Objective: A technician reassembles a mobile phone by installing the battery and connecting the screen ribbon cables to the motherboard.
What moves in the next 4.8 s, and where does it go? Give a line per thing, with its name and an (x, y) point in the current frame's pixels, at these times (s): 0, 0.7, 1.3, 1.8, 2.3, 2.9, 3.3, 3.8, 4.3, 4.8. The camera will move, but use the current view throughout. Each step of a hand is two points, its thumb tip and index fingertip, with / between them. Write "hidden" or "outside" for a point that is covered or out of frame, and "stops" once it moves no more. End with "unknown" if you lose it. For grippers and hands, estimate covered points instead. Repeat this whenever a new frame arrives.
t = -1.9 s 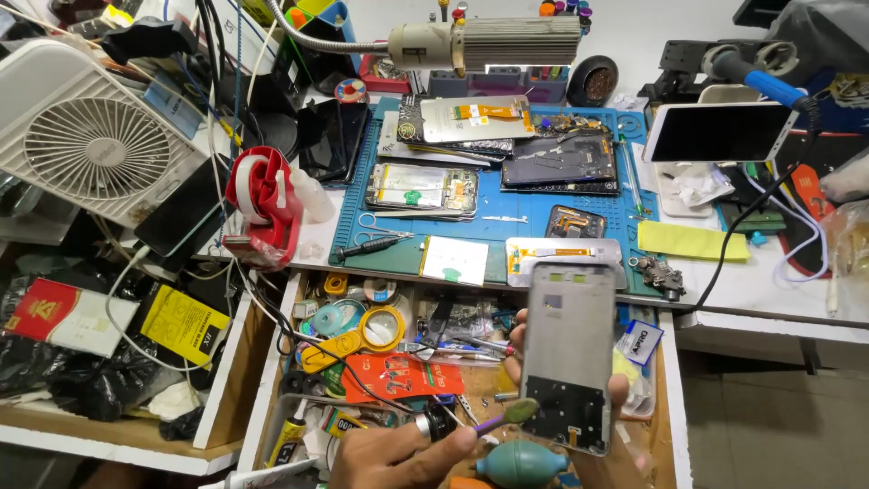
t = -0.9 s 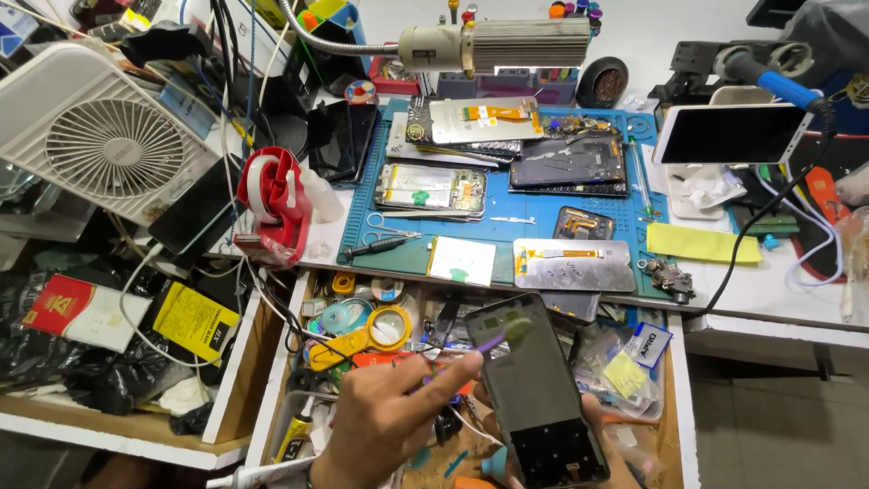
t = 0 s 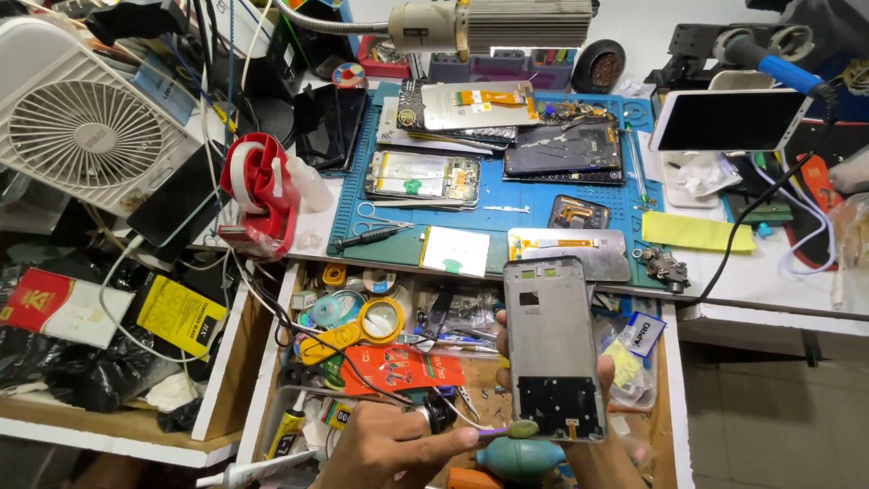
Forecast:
phone mid-frame chassis: (553, 348) (594, 353) (610, 358) (542, 384) (635, 332) (477, 374) (455, 400) (471, 327) (511, 361) (642, 322)
purple toothbrush: (489, 433) (445, 338) (493, 418) (470, 337) (460, 390) (470, 352) stops
left hand: (452, 441)/(474, 422) (426, 378)/(426, 342) (459, 432)/(462, 404) (432, 355)/(457, 340) (439, 394)/(448, 384) (422, 399)/(385, 294) (446, 441)/(435, 320) (481, 415)/(480, 391) (528, 461)/(572, 457) (415, 319)/(448, 294)
right hand: (610, 363)/(509, 311) (607, 405)/(557, 302) (609, 419)/(579, 305) (623, 424)/(542, 317) (669, 384)/(591, 286) (482, 430)/(474, 334) (464, 454)/(456, 351) (557, 345)/(495, 340) (547, 367)/(481, 338) (679, 329)/(601, 287)

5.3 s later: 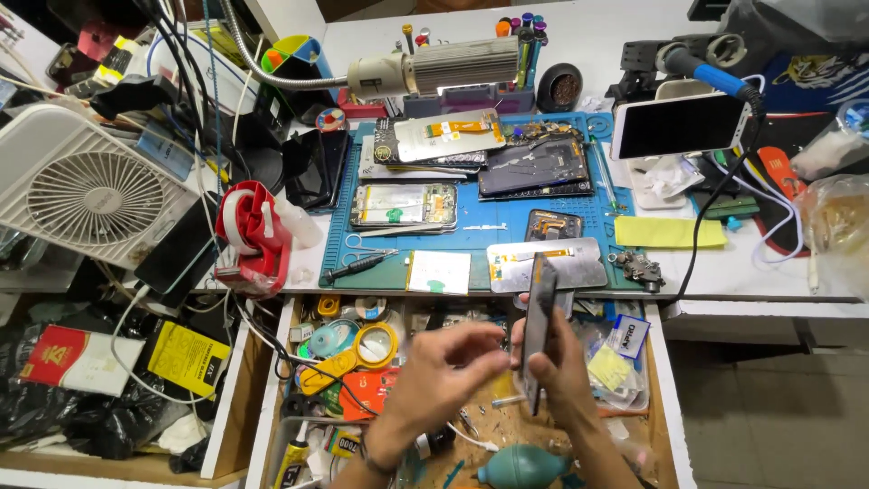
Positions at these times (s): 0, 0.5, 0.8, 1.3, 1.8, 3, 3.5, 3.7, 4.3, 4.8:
phone mid-frame chassis: (538, 333) (489, 335) (500, 350) (529, 331) (596, 311) (582, 322) (532, 340) (537, 340) (581, 324) (577, 320)
flat silver-white phone battery: (439, 272) (439, 272) (439, 272) (439, 272) (439, 272) (449, 265) (409, 335) (385, 325) (438, 260) (429, 262)
left hand: (510, 359)/(511, 332) (472, 376)/(483, 356) (476, 387)/(492, 370) (464, 346)/(469, 319) (511, 292)/(517, 236) (457, 298)/(456, 236) (382, 332)/(392, 305) (363, 329)/(374, 317) (431, 247)/(415, 222) (545, 343)/(550, 358)
right hand: (538, 357)/(517, 302) (516, 343)/(500, 309) (510, 341)/(488, 347) (555, 315)/(505, 305) (645, 296)/(567, 282) (636, 304)/(547, 298) (566, 318)/(501, 315) (572, 319)/(504, 313) (600, 321)/(554, 298) (563, 323)/(552, 291)

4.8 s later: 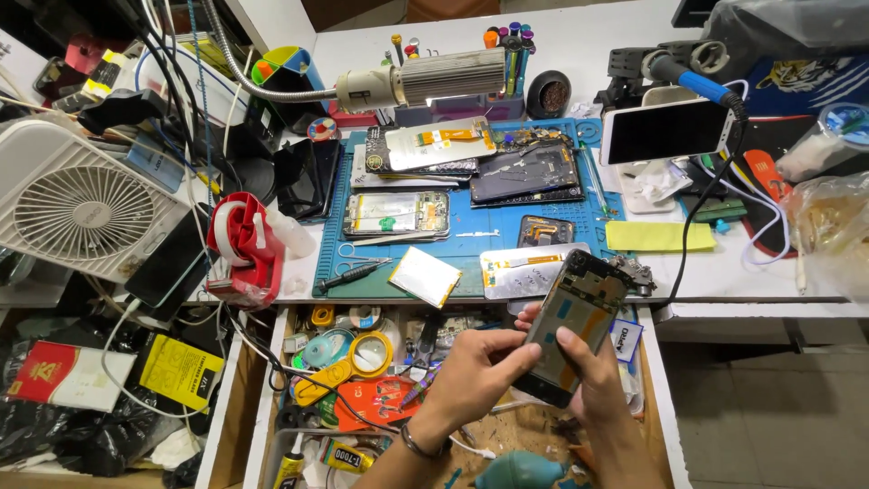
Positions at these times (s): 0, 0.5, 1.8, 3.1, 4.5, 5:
phone mid-frame chassis: (570, 327) (615, 327) (592, 340) (561, 343) (469, 351) (473, 344)
replacement screen with orange ribbon cable: (530, 272) (530, 272) (396, 352) (488, 370) (452, 351) (449, 345)
left hand: (539, 352)/(545, 366) (539, 302)/(535, 278) (391, 369)/(389, 319) (505, 426)/(501, 351) (485, 390)/(446, 318) (487, 397)/(447, 321)
right hand: (556, 331)/(545, 299) (624, 335)/(586, 272) (632, 343)/(538, 286) (562, 377)/(523, 289) (496, 409)/(470, 323) (475, 424)/(472, 340)

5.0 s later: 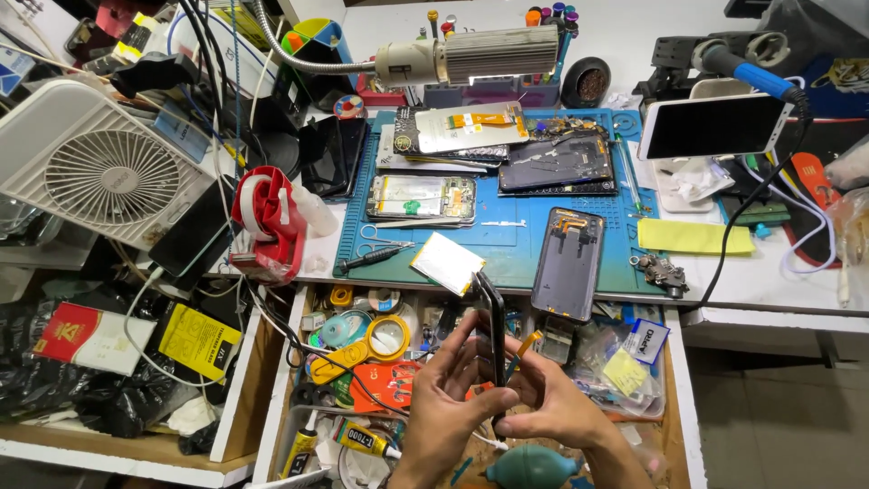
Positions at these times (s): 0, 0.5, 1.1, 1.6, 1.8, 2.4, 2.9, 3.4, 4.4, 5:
phone mid-frame chassis: (497, 340) (503, 339) (518, 374) (523, 361) (524, 359) (529, 359) (524, 356) (526, 358) (532, 368) (537, 366)
left hand: (515, 395)/(474, 314) (521, 384)/(493, 316) (495, 375)/(496, 341) (512, 358)/(510, 337) (511, 359)/(507, 339) (520, 363)/(520, 351) (521, 351)/(516, 331) (503, 356)/(503, 345) (515, 357)/(518, 371) (509, 366)/(515, 349)
right hand: (497, 421)/(495, 336) (497, 414)/(485, 327) (522, 352)/(504, 350) (519, 356)/(505, 357) (519, 353)/(505, 353) (525, 350)/(512, 354) (529, 346)/(507, 343) (536, 341)/(515, 357) (527, 349)/(522, 359) (534, 343)/(526, 349)

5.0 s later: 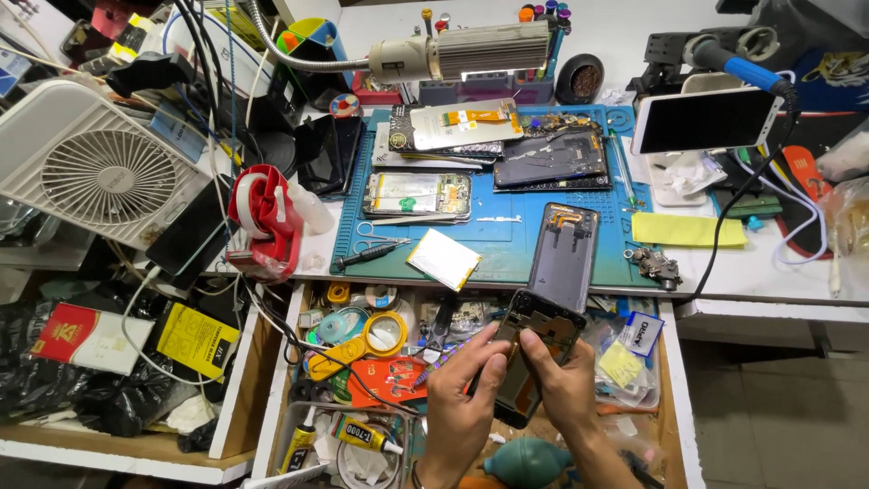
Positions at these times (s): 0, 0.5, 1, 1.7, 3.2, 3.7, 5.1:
phone mid-frame chassis: (530, 359) (523, 368) (522, 370) (516, 376) (522, 378) (515, 372) (528, 322)
flat silver-white phone battery: (444, 259) (444, 259) (444, 259) (444, 259) (444, 259) (444, 259) (411, 317)
left hand: (501, 359)/(507, 342) (506, 342)/(497, 311) (509, 340)/(503, 320) (505, 346)/(495, 320) (511, 342)/(523, 337) (507, 348)/(499, 317) (412, 321)/(430, 295)
right hand: (527, 336)/(519, 343) (517, 342)/(510, 341) (517, 346)/(509, 343) (515, 348)/(511, 350) (513, 345)/(519, 356) (510, 344)/(508, 333) (552, 330)/(564, 342)

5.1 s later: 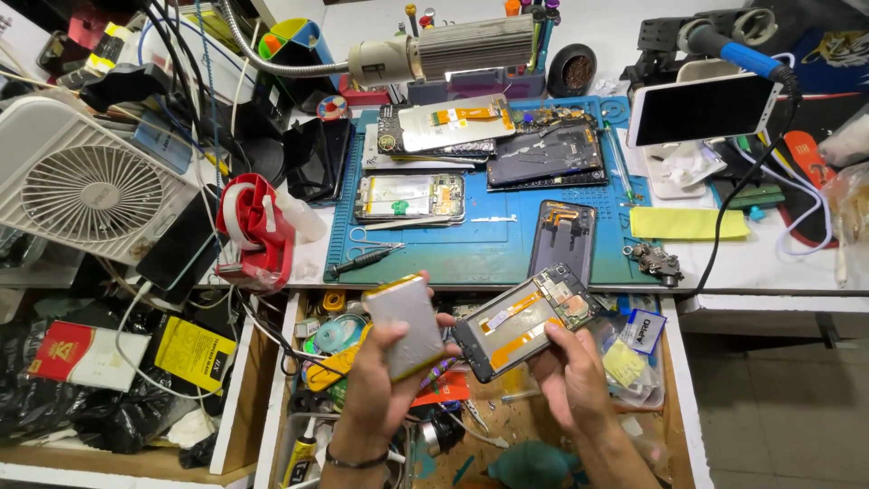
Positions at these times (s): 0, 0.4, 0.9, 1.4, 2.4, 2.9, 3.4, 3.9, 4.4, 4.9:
phone mid-frame chassis: (527, 323) (544, 322) (537, 329) (508, 339) (486, 359) (481, 353) (482, 350) (482, 350) (510, 348) (512, 366)
flat silver-white phone battery: (405, 326) (511, 335) (520, 329) (491, 344) (474, 375) (471, 369) (476, 367) (477, 366) (502, 362) (504, 379)
left hand: (406, 330)/(425, 301) (508, 342)/(527, 318) (523, 346)/(525, 308) (504, 363)/(491, 307) (467, 351)/(482, 357) (460, 346)/(478, 343) (461, 362)/(473, 337) (464, 346)/(476, 340) (481, 355)/(485, 332) (481, 372)/(499, 356)
right hand: (552, 330)/(565, 342) (546, 338)/(527, 341) (533, 348)/(533, 323) (509, 353)/(511, 313) (501, 368)/(489, 364) (496, 357)/(476, 333) (491, 354)/(471, 334) (489, 363)/(468, 336) (507, 337)/(496, 315) (514, 343)/(489, 315)

